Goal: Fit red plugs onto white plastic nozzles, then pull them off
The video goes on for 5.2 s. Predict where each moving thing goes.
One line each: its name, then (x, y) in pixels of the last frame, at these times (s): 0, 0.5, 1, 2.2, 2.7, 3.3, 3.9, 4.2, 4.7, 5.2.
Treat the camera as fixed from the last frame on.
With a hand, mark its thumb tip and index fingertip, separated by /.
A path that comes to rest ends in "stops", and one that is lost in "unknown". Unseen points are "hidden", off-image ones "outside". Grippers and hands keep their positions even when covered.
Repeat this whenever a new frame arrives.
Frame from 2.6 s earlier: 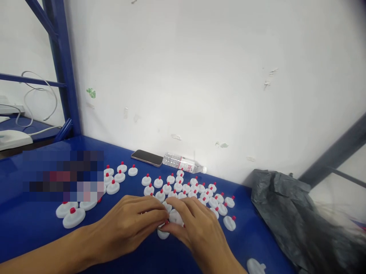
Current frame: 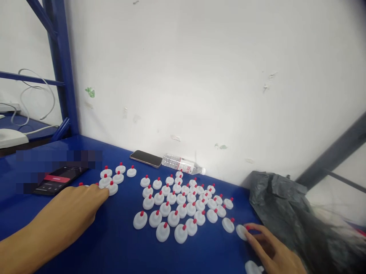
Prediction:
white plastic nozzle: (253, 268) (229, 241) (196, 203) (180, 221) (181, 221) (179, 223) (194, 221) (222, 196) (221, 200) (216, 205)
small red plug: hidden hidden hidden (173, 213) (174, 213) (175, 211) (176, 209) (208, 188) (209, 194) (205, 199)

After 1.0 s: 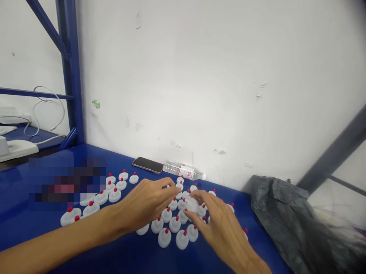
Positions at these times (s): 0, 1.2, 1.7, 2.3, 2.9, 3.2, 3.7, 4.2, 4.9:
white plastic nozzle: (192, 205) (179, 222) (181, 223) (179, 224) (191, 221) (216, 199) (217, 203) (213, 208) hidden
small red plug: hidden (175, 219) (175, 218) (176, 216) (177, 214) (208, 193) (210, 199) (206, 204) hidden
right hand: (191, 210)/(191, 197) (184, 233)/(182, 234) (186, 238)/(177, 236) (182, 240)/(175, 240) (190, 223)/(185, 213) (212, 199)/(209, 193) (212, 202)/(208, 200) (206, 206)/(203, 206) (212, 200)/(211, 201)

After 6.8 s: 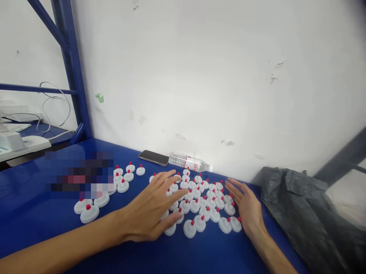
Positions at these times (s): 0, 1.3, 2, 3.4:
white plastic nozzle: (236, 225) (233, 226) (226, 224) hidden
large bunch of white nozzles with red plugs: (192, 202) (189, 204) (186, 203) (179, 206)
small bunch of white nozzles with red plugs: (109, 192) (125, 200) (127, 204) (123, 208)
left hand: (176, 211)/(188, 191) (153, 154)/(156, 161) (158, 160)/(167, 166) (164, 172)/(171, 169)
right hand: (243, 183)/(232, 181) (231, 179)/(215, 176) (225, 178)/(211, 174) (195, 186)/(195, 172)

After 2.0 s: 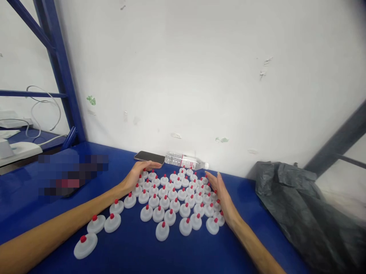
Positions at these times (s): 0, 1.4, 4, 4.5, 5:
large bunch of white nozzles with red plugs: (179, 201) (173, 205) (170, 204) (173, 205) (174, 207)
small bunch of white nozzles with red plugs: (122, 205) (118, 211) hidden (133, 189) hidden
left hand: (152, 160)/(161, 166) (158, 172)/(166, 169) unknown
right hand: (219, 175)/(206, 171) (189, 184)/(190, 170) (200, 176)/(191, 171) (203, 174)/(192, 170) (199, 175)/(191, 169)

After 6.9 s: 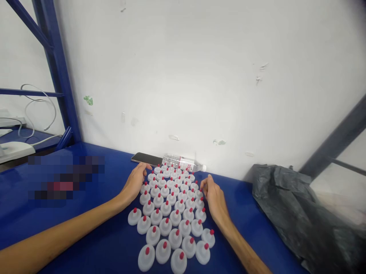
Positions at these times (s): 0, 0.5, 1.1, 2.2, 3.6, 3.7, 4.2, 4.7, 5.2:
large bunch of white nozzles with red plugs: (172, 212) (172, 212) (172, 212) (172, 212) (173, 206) (173, 205) (173, 207) (173, 207) (174, 202)
white nozzle with red plug: (146, 258) (146, 258) (146, 258) (146, 258) (142, 243) (141, 237) (130, 251) (132, 249) (126, 239)
left hand: (151, 164)/(151, 168) (153, 164)/(154, 168) (157, 171)/(152, 187) (165, 188)/(155, 198) (164, 181)/(160, 196) stops
right hand: (210, 175)/(202, 189) (206, 175)/(195, 186) (203, 175)/(197, 193) (200, 178)/(191, 197) (186, 244)/(134, 250) (187, 242)/(134, 245) (178, 247)/(128, 260) (175, 252)/(123, 270) (169, 229)/(137, 237)

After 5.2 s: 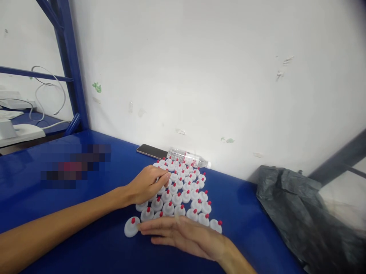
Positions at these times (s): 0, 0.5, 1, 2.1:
large bunch of white nozzles with red plugs: (179, 196) (182, 190) (183, 189) (178, 187)
right hand: (177, 221)/(144, 226) (187, 196)/(155, 214) (189, 200)/(153, 220) (185, 191)/(158, 204)

